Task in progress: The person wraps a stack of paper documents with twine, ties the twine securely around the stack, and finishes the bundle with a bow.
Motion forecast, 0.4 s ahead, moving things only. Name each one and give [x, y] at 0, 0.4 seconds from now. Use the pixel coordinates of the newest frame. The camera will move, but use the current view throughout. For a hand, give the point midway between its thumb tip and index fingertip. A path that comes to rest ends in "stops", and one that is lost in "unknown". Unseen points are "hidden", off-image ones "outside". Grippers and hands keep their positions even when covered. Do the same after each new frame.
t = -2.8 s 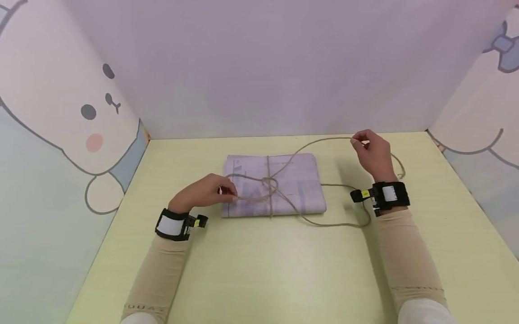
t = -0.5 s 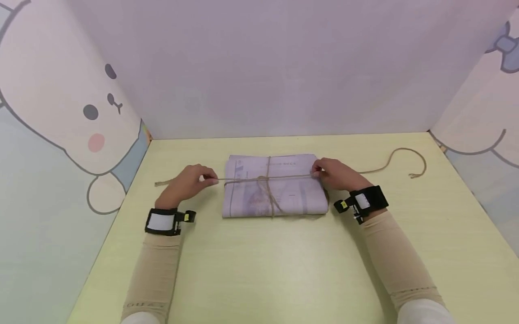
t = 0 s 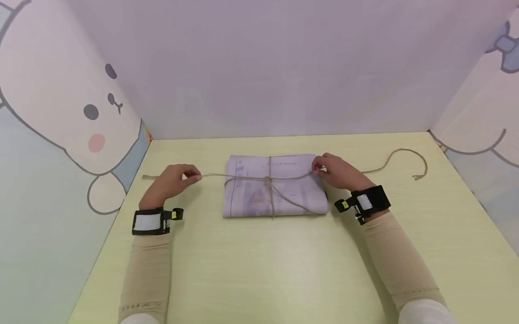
left hand: [205, 178] [236, 189]
right hand: [317, 173] [303, 199]

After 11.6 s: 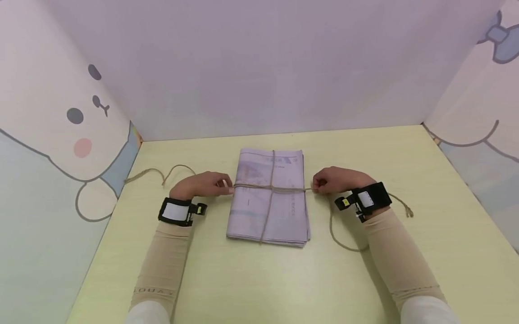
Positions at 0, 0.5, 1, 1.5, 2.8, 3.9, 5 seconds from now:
left hand: [234, 192] [234, 191] [231, 192] [233, 190] [262, 184] [228, 193] [235, 193]
right hand: [321, 190] [317, 191] [324, 193] [323, 197] [323, 199] [326, 195] [330, 195]

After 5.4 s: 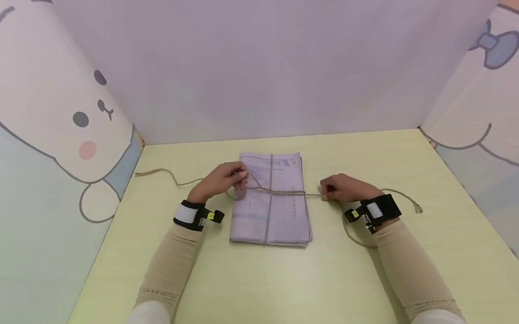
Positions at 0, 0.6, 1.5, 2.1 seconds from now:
left hand: [250, 177] [264, 176] [257, 186] [257, 181]
right hand: [327, 197] [327, 197] [332, 201] [340, 180]

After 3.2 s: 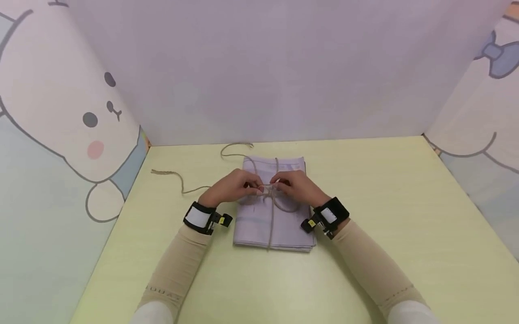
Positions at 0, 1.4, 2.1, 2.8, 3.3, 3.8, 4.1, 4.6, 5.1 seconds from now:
right hand: [277, 183] [273, 189] [272, 182] [297, 186] [275, 183] [287, 184] [276, 181] stops

